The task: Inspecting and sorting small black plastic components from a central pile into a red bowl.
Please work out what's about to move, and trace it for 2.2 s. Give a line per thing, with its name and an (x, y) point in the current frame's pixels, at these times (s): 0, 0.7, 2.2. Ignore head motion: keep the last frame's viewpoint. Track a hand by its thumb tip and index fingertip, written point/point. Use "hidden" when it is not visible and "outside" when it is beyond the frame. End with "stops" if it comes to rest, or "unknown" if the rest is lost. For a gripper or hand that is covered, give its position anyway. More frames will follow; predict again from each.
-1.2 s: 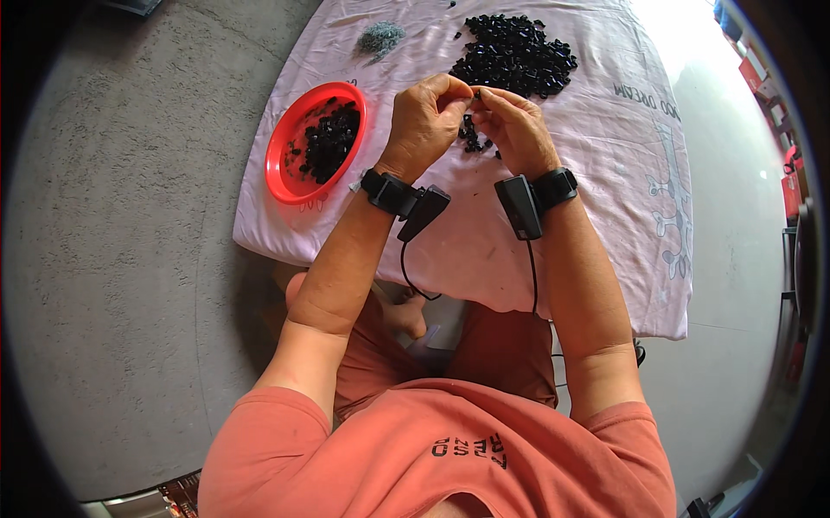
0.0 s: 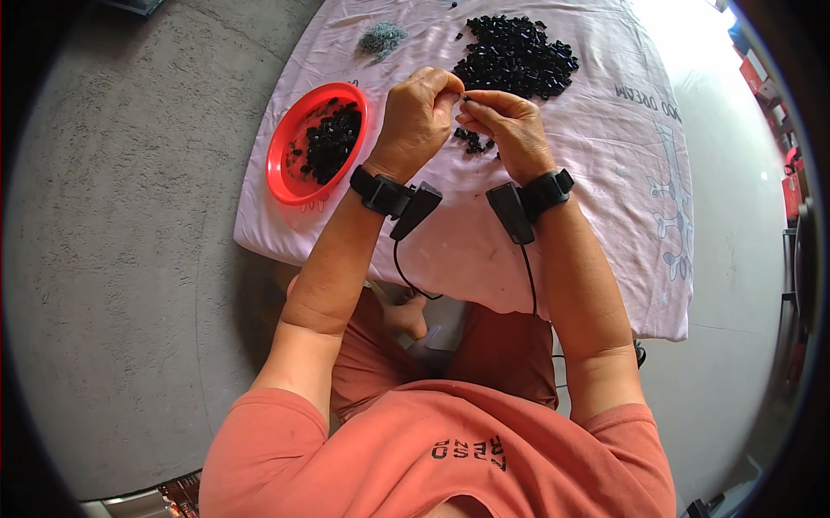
small black plastic component: (463, 97) (477, 93) (489, 95)
left hand: (455, 91)/(456, 85) (473, 93)/(477, 87) (467, 98)/(473, 87)
right hand: (470, 103)/(463, 95) (483, 99)/(477, 99) (497, 90)/(489, 90)

